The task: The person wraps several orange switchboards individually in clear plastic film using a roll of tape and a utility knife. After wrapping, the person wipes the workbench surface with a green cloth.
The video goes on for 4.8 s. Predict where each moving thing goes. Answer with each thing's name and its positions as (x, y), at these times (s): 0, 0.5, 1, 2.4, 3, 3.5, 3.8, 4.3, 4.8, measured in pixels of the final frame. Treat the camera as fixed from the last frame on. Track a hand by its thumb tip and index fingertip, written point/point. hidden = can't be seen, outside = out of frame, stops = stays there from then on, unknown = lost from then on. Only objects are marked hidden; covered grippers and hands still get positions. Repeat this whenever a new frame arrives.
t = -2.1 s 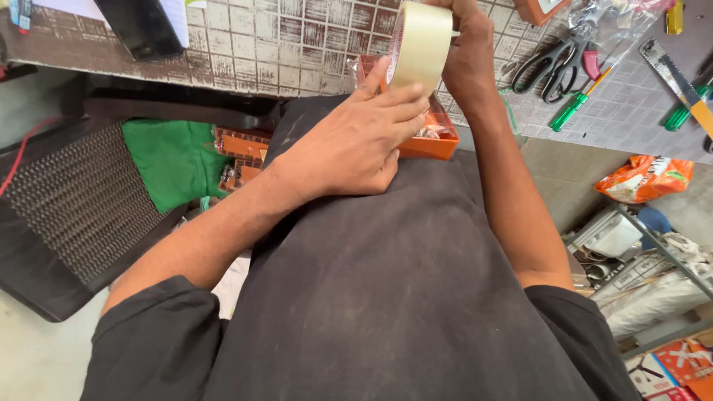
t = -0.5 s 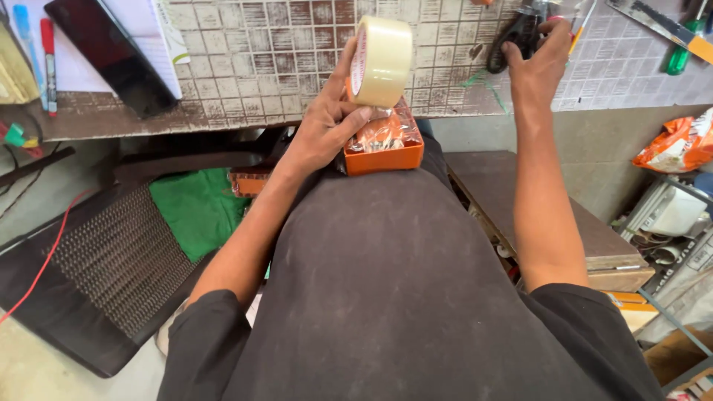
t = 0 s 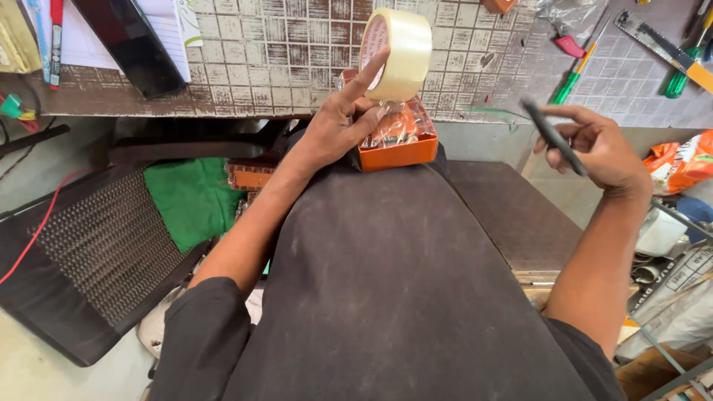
roll of clear tape: (396, 55) (384, 56) (390, 61) (446, 27) stops
black-handled scissors: (551, 136) (500, 120) (486, 116) (513, 114) (485, 74) (500, 59) stops
orange switchboard with white sockets: (393, 131) (386, 136) (381, 138) (396, 131) (415, 143) (372, 51) (328, 0) outside outside
orange switchboard with white sockets: (500, 4) (500, 4) (500, 4) (500, 4) (500, 4) (500, 4) (500, 4) (500, 4) outside
left hand: (378, 115)/(380, 50) (380, 115)/(373, 33) (392, 137)/(375, 49) (394, 116)/(404, 75) (405, 159)/(420, 100) (365, 28)/outside outside outside outside
right hand: (551, 151)/(541, 108) (509, 140)/(478, 103) (507, 136)/(467, 107) (514, 135)/(497, 94) (480, 95)/(491, 70) (417, 101)/(429, 42) (408, 73)/(412, 23) outside outside

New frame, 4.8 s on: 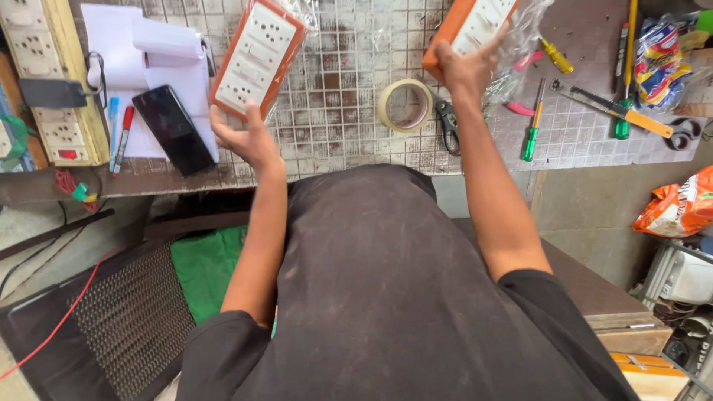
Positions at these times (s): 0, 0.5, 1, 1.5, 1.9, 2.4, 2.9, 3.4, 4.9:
orange switchboard with white sockets: (256, 60) (247, 42) stops
orange switchboard with white sockets: (474, 28) (478, 142) (477, 182) (595, 172) (634, 200) (669, 131) (663, 108) (673, 104) (563, 104)
clear plastic bag: (517, 47) (517, 47) (517, 47) outside outside outside outside outside outside
left hand: (249, 102)/(213, 105) (460, 52)/(462, 38) (468, 19)/(422, 60) (520, 11)/outside (478, 56)/(478, 48) (537, 37)/(539, 26) (558, 22)/(554, 16) (564, 29)/(565, 22) (445, 42)/(446, 29)
right hand: (443, 50)/(511, 26) (480, 185)/(460, 144) (496, 214)/(466, 168) (569, 211)/(557, 163) (577, 238)/(577, 188) (527, 176)/(594, 134) (534, 161)/(574, 118) (537, 158)/(580, 109) (479, 152)/(507, 108)

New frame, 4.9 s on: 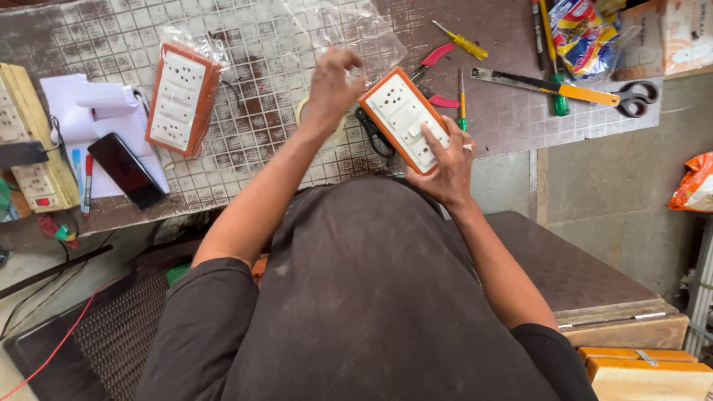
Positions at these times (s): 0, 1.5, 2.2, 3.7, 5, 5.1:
orange switchboard with white sockets: (405, 121) (425, 121) (415, 120) (389, 87) (266, 145) (252, 150)
clear plastic bag: (348, 36) (346, 42) (371, 34) (334, 18) (192, 90) (165, 101)
left hand: (360, 78)/(357, 67) (380, 54)/(376, 48) (387, 56)/(383, 57) (354, 61)/(322, 43) (239, 128)/(229, 77) (198, 146)/(209, 85)
right hand: (411, 169)/(423, 126) (448, 160)/(443, 134) (410, 176)/(429, 131) (383, 144)/(405, 104) (299, 205)/(281, 121) (308, 215)/(293, 119)

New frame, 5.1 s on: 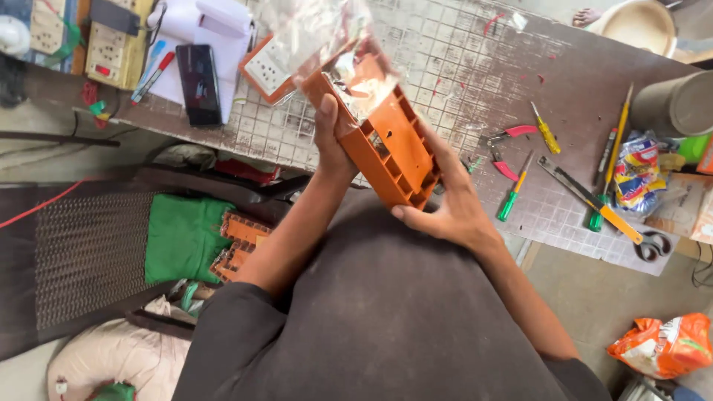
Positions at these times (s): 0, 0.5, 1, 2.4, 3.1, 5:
orange switchboard with white sockets: (373, 128) (360, 104) (360, 103) (313, 129) (326, 108) (356, 115)
clear plastic bag: (329, 47) (361, 67) (362, 70) (336, 145) (346, 126) (365, 129)
left hand: (332, 100)/(359, 53) (307, 103)/(363, 75) (314, 60)/(365, 30) (324, 138)/(319, 134) (335, 130)/(334, 135) (361, 87)/(352, 96)
right hand: (395, 209)/(426, 120) (390, 193)/(468, 102) (389, 190)/(476, 100) (352, 140)/(355, 138) (369, 116)/(370, 118) (401, 108)/(410, 94)

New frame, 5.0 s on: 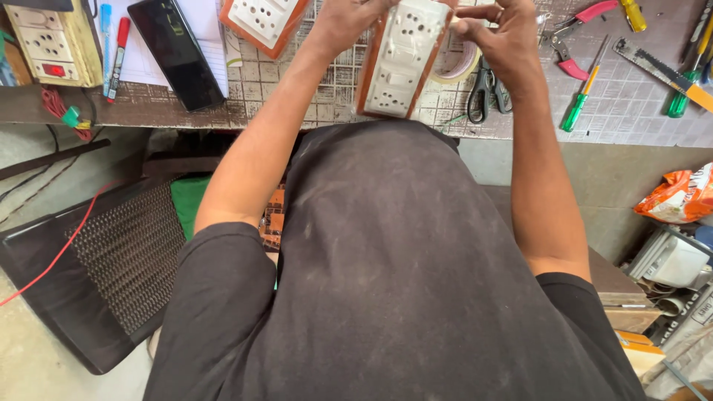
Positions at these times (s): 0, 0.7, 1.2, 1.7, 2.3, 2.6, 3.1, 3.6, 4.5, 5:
roll of clear tape: (455, 60) (455, 60) (455, 60) (455, 60) (449, 27) (452, 75) (424, 95) (458, 160) (442, 181) (480, 188)
orange switchboard with white sockets: (403, 58) (400, 62) (405, 64) (387, 101) (379, 84) (368, 98) stops
clear plastic bag: (403, 61) (400, 66) (394, 76) (382, 113) (376, 73) (372, 72) (362, 68) (349, 64) stops
left hand: outside/(378, 13) (377, 15)/(377, 19) (366, 47)/(357, 46) (384, 107)/(375, 76) (386, 123)/(385, 100) (401, 106)/(387, 1) (437, 124)/(404, 5) (425, 166)/(438, 150) (429, 180)/(446, 159) (424, 183)/(462, 161)
right hand: (454, 26)/(465, 0) (438, 22)/(440, 12) (426, 35)/(426, 26) (427, 94)/(432, 83) (454, 73)/(460, 57) (461, 134)/(462, 97) (457, 140)/(458, 113) (510, 106)/(483, 111) (472, 111)/(478, 152) (552, 97)/(529, 150)

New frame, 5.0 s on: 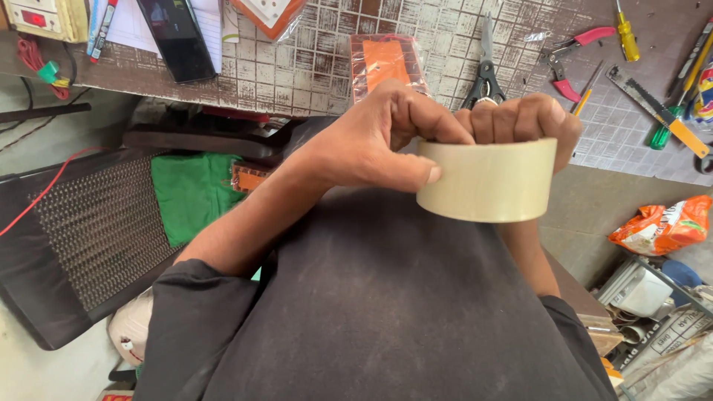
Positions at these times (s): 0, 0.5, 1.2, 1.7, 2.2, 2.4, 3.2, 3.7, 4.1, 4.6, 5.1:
roll of clear tape: (486, 178) (445, 171) (421, 54) hidden hidden hidden (418, 61) (434, 25) (377, 28) hidden hidden
left hand: (427, 172)/(465, 154) (445, 165)/(453, 150) (441, 107)/(443, 66) (409, 106)/(417, 72) (430, 101)/(433, 57) (436, 106)/(437, 63) (437, 116)/(441, 74) (424, 85)/(433, 67) (397, 47)/(389, 17) (358, 67)/outside (481, 179)/outside
right hand: (555, 102)/(526, 153) (534, 101)/(505, 140) (462, 105)/(478, 97) (585, 76)/(589, 79) (443, 123)/(471, 97) (457, 111)/(478, 107) (466, 108)/(490, 89) (547, 56)/(562, 59) (476, 23)/(491, 27) (487, 89)/(494, 92) (518, 176)/(542, 167)

